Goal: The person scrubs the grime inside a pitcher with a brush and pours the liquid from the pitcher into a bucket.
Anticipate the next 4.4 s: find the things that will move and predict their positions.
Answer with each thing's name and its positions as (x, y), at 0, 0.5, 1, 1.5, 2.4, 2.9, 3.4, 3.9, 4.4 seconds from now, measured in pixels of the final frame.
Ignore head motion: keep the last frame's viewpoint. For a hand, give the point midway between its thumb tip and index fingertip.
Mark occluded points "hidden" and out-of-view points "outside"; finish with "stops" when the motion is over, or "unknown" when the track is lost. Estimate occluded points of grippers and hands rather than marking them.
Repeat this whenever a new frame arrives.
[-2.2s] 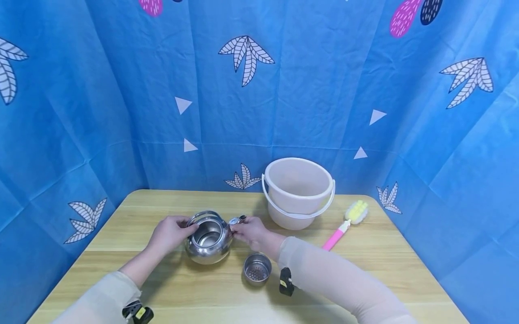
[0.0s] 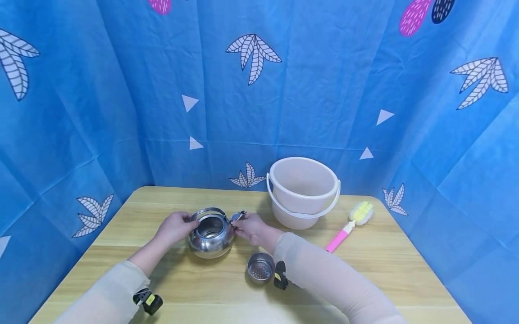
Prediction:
left hand: (192, 224) (191, 223) (191, 223) (190, 219) (191, 211) (209, 212) (228, 212) (248, 209) (255, 204)
right hand: (230, 223) (230, 222) (231, 222) (234, 224) (249, 220) (265, 213) (281, 205) (295, 205) (307, 204)

